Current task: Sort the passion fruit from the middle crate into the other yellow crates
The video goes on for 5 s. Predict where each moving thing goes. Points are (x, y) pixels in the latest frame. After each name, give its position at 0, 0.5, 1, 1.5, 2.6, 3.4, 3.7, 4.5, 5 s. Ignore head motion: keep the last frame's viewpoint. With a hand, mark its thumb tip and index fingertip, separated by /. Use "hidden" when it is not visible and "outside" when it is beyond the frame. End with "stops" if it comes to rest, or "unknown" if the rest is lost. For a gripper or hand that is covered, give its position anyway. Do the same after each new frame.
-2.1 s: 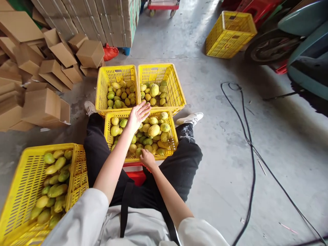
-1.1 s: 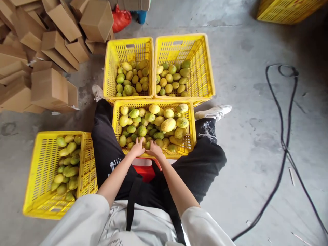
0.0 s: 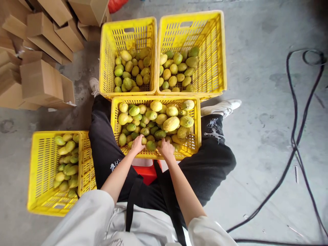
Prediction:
round yellow passion fruit: (143, 141) (142, 141) (143, 139) (134, 154) (135, 148) (135, 151) (136, 146) (135, 147) (134, 151)
greenish-yellow oval passion fruit: (160, 143) (161, 142) (156, 141) (161, 155) (156, 149) (152, 155) (154, 151) (158, 155) (157, 154)
left hand: (145, 145)/(144, 137) (144, 146)/(143, 137) (145, 138)/(146, 136) (131, 142)/(140, 148) (132, 140)/(138, 141) (133, 141)/(141, 142) (132, 141)/(138, 139) (131, 141)/(139, 139) (132, 141)/(140, 143)
right hand: (159, 146)/(162, 140) (158, 145)/(163, 140) (157, 137)/(155, 136) (164, 147)/(152, 145) (163, 145)/(156, 143) (156, 156)/(152, 145) (162, 150)/(155, 143) (164, 153)/(158, 145) (164, 149)/(156, 145)

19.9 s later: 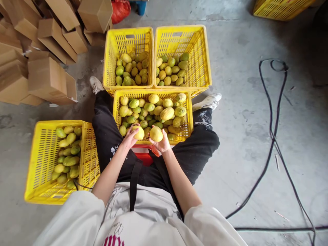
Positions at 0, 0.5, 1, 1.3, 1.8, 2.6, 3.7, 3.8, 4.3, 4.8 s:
left hand: (139, 128)/(138, 125) (137, 126)/(139, 124) (138, 125)/(141, 128) (138, 126)/(140, 128) (136, 125)/(139, 126) (138, 126)/(139, 128) (141, 128)/(145, 126) (140, 128)/(145, 126) (139, 127)/(140, 124) (134, 128)/(139, 122)

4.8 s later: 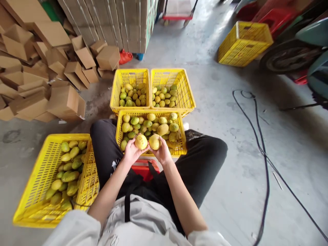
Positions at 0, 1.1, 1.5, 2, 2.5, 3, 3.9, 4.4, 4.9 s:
round yellow passion fruit: (141, 142) (144, 110) (143, 111) (143, 114) (143, 112) (140, 109) (141, 111) (140, 109) (138, 109)
greenish-yellow oval passion fruit: (155, 142) (163, 108) (163, 112) (163, 112) (163, 110) (163, 110) (164, 112) (164, 110) (163, 109)
left hand: (137, 138)/(140, 134) (140, 104)/(145, 105) (140, 104)/(146, 108) (140, 107)/(145, 109) (139, 106)/(145, 107) (137, 103)/(143, 105) (139, 103)/(143, 105) (137, 104)/(141, 104) (134, 102)/(141, 103)
right hand: (159, 137)/(156, 136) (167, 102)/(163, 104) (165, 104)/(160, 108) (164, 104)/(161, 108) (167, 104)/(162, 105) (165, 104)/(162, 105) (167, 104)/(164, 106) (166, 104)/(165, 106) (168, 107)/(164, 105)

